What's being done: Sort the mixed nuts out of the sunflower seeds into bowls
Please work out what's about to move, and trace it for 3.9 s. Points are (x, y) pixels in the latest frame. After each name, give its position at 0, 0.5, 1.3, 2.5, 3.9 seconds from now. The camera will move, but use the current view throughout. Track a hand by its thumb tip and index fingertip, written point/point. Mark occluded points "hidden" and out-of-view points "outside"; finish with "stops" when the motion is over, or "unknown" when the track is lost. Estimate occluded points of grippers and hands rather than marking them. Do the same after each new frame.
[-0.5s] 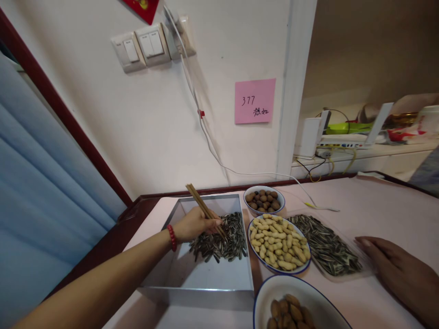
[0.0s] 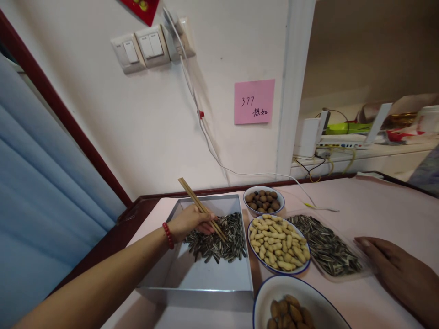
wooden chopsticks: (203, 210) (206, 213) (207, 215) (251, 177) (291, 186)
left hand: (220, 217)/(217, 220) (225, 222)/(222, 224) (224, 225)/(219, 227) (263, 182)/(270, 185) (317, 196)/(316, 200)
right hand: (361, 241)/(357, 244) (361, 240)/(356, 243) (361, 241)/(356, 245) (357, 236)/(349, 238) (361, 236)/(350, 235)

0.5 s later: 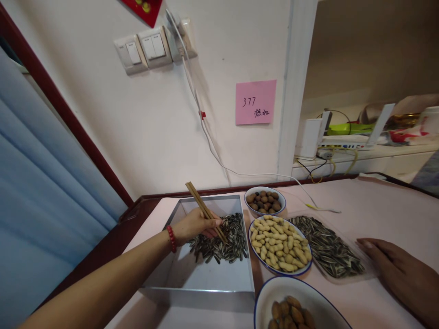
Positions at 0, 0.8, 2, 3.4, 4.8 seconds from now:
wooden chopsticks: (207, 213) (208, 215) (253, 177) (292, 187) (194, 193)
left hand: (226, 222)/(222, 224) (225, 225)/(220, 227) (264, 183)/(272, 185) (319, 197)/(317, 201) (220, 207)/(218, 205)
right hand: (363, 242)/(358, 245) (363, 243)/(358, 247) (359, 238)/(351, 240) (363, 238)/(352, 237) (363, 241)/(355, 241)

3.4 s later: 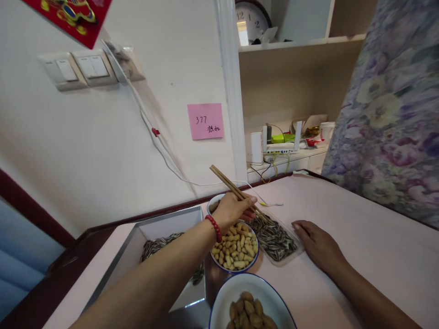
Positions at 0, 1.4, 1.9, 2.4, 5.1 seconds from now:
wooden chopsticks: (239, 194) (147, 217) (158, 230) (158, 231) (164, 240)
left hand: (258, 199)/(258, 203) (176, 225)/(175, 224) (175, 238)/(175, 237) (177, 239)/(178, 238) (182, 248)/(179, 252)

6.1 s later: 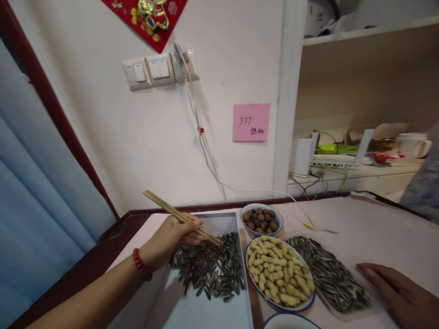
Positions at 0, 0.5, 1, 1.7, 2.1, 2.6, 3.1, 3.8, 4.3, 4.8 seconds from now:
wooden chopsticks: (183, 218) (259, 190) (295, 205) (298, 205) (290, 194) (184, 208) (199, 227) (201, 230) (199, 230) (197, 225)
striped sunflower seed: (220, 243) (315, 221) hidden hidden hidden hidden hidden hidden hidden hidden
left hand: (205, 221)/(202, 225) (279, 195)/(282, 197) (317, 220)/(320, 224) (321, 220)/(321, 224) (321, 208)/(321, 212) (213, 219)/(209, 218) (211, 243)/(214, 241) (210, 245)/(212, 243) (211, 247)/(214, 243) (212, 239)/(211, 239)
right hand: (364, 270)/(358, 269) (361, 261)/(350, 263) (363, 261)/(349, 259) (362, 261)/(350, 259) (364, 262)/(352, 259) (369, 272)/(360, 270) stops

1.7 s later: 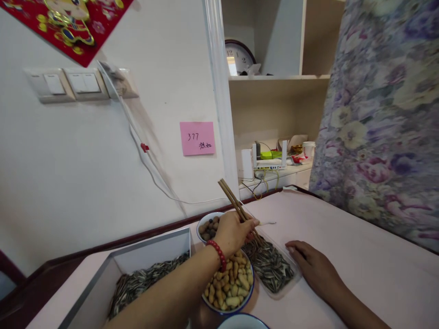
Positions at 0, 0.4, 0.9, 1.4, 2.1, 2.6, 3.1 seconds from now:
wooden chopsticks: (241, 212) (230, 204) (116, 245) (145, 262) (148, 264) (145, 265) (143, 260)
left hand: (257, 221)/(257, 225) (251, 212)/(252, 215) (153, 249)/(152, 248) (159, 276)/(162, 273) (159, 280)/(163, 275) (159, 282)/(163, 276) (161, 271)/(160, 272)
right hand: (290, 247)/(285, 248) (291, 247)/(286, 247) (296, 254)/(293, 254) stops

